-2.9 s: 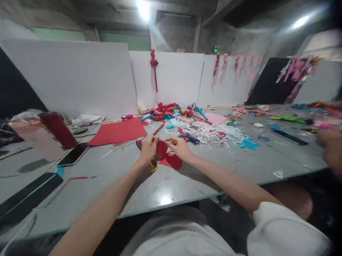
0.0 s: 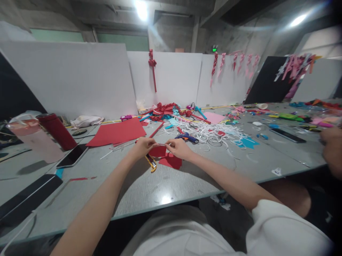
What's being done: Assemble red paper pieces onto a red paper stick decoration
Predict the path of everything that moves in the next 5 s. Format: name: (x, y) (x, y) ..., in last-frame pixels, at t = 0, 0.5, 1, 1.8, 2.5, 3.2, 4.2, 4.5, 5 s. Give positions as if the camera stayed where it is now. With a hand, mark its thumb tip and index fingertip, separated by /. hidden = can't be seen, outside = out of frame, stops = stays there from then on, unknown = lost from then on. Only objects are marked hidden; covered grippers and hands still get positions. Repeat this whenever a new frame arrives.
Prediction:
small red paper rectangle: (158, 151) (160, 146) (161, 151) (161, 152) (162, 152) (162, 153) (163, 140) (164, 138) (160, 141)
thin white tape roll: hidden hidden hidden hidden hidden hidden (174, 132) (177, 134) (175, 140)
left hand: (159, 145)/(156, 148) (149, 136)/(148, 140) (160, 146)/(165, 145) (162, 145)/(162, 148) (162, 145)/(162, 147) (163, 145)/(165, 147) (155, 134)/(161, 138) (159, 137)/(158, 139) (154, 137)/(154, 137)
right hand: (166, 146)/(165, 148) (169, 144)/(168, 146) (165, 148)/(163, 149) (166, 147)/(165, 147) (166, 146)/(166, 145) (174, 137)/(173, 136) (174, 138)/(171, 131) (174, 137)/(172, 131) (172, 135)/(170, 136)

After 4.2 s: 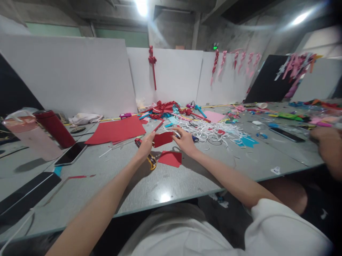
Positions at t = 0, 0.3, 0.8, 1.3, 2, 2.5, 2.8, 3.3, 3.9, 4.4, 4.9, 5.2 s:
thin white tape roll: (174, 130) (177, 132) (174, 139) (172, 145) (170, 145) (167, 147) (169, 147) (171, 146) (171, 145) (171, 145) (171, 145) (170, 152)
left hand: (155, 132)/(161, 136) (158, 135)/(158, 137) (154, 135)/(153, 135) (163, 141)/(165, 141) (159, 139)/(159, 139) (162, 139)/(162, 140) (163, 140)/(163, 140) (164, 141)/(166, 142) (163, 142)/(166, 142) (164, 143)/(166, 143) (164, 142)/(164, 145) (160, 139)/(160, 142)
right hand: (174, 136)/(171, 129) (174, 135)/(172, 129) (171, 134)/(170, 134) (165, 140)/(165, 143) (165, 142)/(163, 134) (165, 140)/(165, 142) (166, 139)/(166, 140) (166, 140)/(166, 142) (166, 140)/(166, 142) (166, 141)/(167, 142) (165, 142)/(166, 143) (164, 141)/(161, 139)

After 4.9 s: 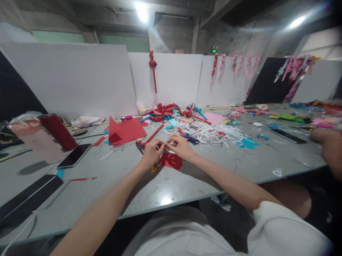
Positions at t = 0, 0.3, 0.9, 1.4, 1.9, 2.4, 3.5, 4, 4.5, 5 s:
left hand: (165, 145)/(165, 147) (161, 141)/(161, 144) (154, 136)/(154, 137) (155, 135)/(154, 139) (155, 135)/(154, 139) (155, 135)/(154, 139) (154, 137)/(155, 137) (157, 141)/(158, 138) (156, 139)/(158, 137) (158, 138)/(160, 138)

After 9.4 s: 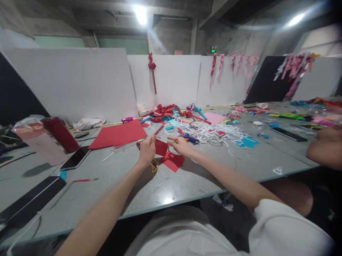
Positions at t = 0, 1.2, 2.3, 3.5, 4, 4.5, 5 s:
small red paper rectangle: (161, 147) (159, 146) (162, 148) (163, 153) (162, 150) (164, 153) (164, 155)
left hand: (156, 136)/(160, 139) (153, 134)/(156, 140) (160, 141)/(159, 143) (165, 146)/(166, 147) (163, 144)/(164, 145) (164, 144)/(166, 145) (164, 146)/(165, 149)
right hand: (167, 142)/(167, 139) (168, 143)/(168, 145) (172, 141)/(170, 143) (168, 147)/(165, 147) (168, 145)/(163, 142) (168, 145)/(166, 145) (167, 147)/(167, 145)

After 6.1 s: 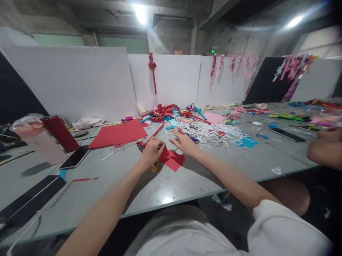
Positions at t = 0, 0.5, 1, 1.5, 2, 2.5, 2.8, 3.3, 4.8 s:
small red paper rectangle: (164, 154) (161, 148) (158, 146) (167, 146) (165, 145) (168, 147) (169, 147) (169, 149) (168, 152)
left hand: (165, 145)/(166, 147) (161, 140)/(160, 132) (156, 138)/(157, 134) (162, 142)/(162, 142) (165, 145)/(164, 148) (165, 143)/(164, 146) (163, 141)/(163, 144) (165, 141)/(164, 144) (165, 146)/(167, 147)
right hand: (171, 140)/(170, 130) (168, 151)/(162, 141) (166, 149)/(164, 143) (170, 139)/(172, 143) (171, 144)/(168, 132) (169, 141)/(168, 144) (170, 140)/(169, 143) (172, 140)/(171, 143) (168, 146)/(166, 146)

